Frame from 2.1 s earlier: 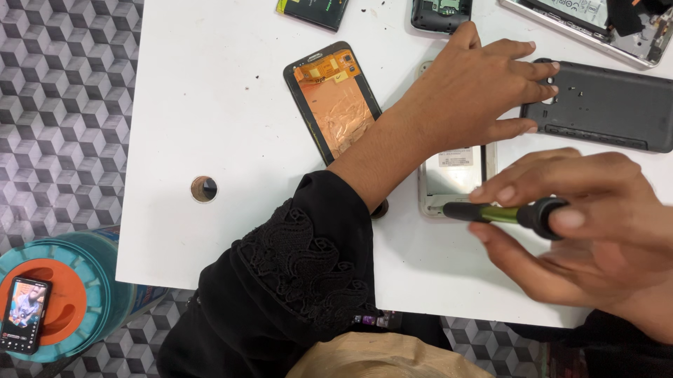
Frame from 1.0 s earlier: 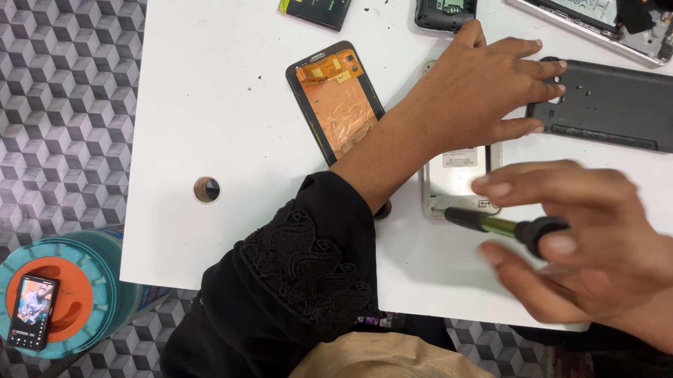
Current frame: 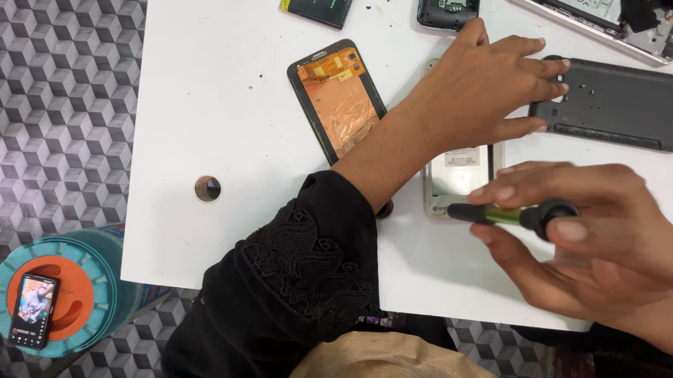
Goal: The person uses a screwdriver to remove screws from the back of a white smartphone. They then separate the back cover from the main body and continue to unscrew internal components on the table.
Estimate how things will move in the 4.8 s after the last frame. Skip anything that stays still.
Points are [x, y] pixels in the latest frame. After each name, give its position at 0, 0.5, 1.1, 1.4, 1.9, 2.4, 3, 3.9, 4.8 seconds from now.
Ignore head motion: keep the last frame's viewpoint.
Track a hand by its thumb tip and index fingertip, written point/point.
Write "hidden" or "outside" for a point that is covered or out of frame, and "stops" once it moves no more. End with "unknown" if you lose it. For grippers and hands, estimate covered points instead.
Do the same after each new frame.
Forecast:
black and green screwdriver: [501, 215] [502, 216] [509, 216] [505, 221] [510, 227] [507, 237] [509, 224] [593, 240] [417, 213]
right hand: [488, 236]/[522, 209] [493, 242]/[523, 210] [486, 258]/[502, 209] [477, 249]/[506, 219] [488, 254]/[499, 222] [498, 257]/[476, 225] [542, 224]/[482, 220] [530, 228]/[527, 228] [449, 227]/[388, 167]

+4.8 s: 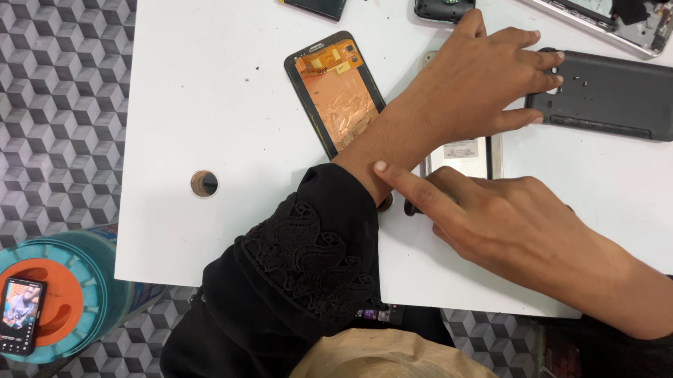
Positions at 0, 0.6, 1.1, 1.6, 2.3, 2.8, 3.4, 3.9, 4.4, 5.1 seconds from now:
black and green screwdriver: [414, 207] [435, 194] [418, 200] [423, 195] [426, 194] [433, 199] [584, 169] [566, 194] [539, 221] [527, 207]
right hand: [446, 220]/[385, 161] [451, 213]/[410, 150] [437, 225]/[389, 149] [442, 217]/[402, 149] [441, 211]/[406, 152] [439, 213]/[417, 152] [535, 157]/[508, 150] [612, 198]/[526, 188] [535, 241]/[497, 210] [544, 218]/[490, 202]

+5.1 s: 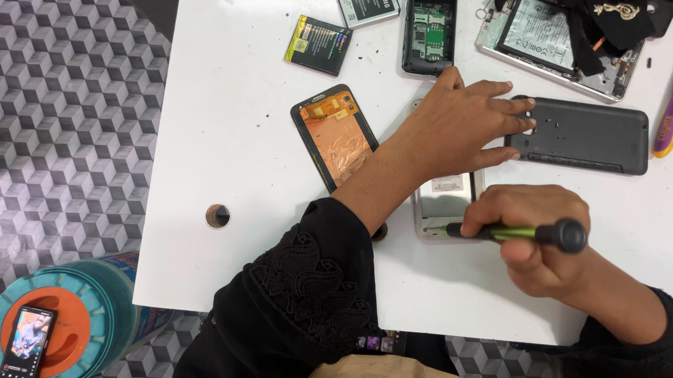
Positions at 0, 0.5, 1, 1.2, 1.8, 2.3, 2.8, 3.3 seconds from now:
black and green screwdriver: [505, 232] [497, 170] [509, 222] [490, 214] [488, 227] [475, 236] stops
left hand: [515, 155]/[521, 126] [504, 158]/[531, 109] [516, 156]/[524, 127] stops
right hand: [516, 242]/[476, 228] [531, 126]/[482, 177] [509, 225]/[479, 220] [453, 227]/[469, 208] [473, 246]/[473, 208] [498, 233]/[461, 231] [450, 255]/[508, 206] [451, 266]/[467, 233]

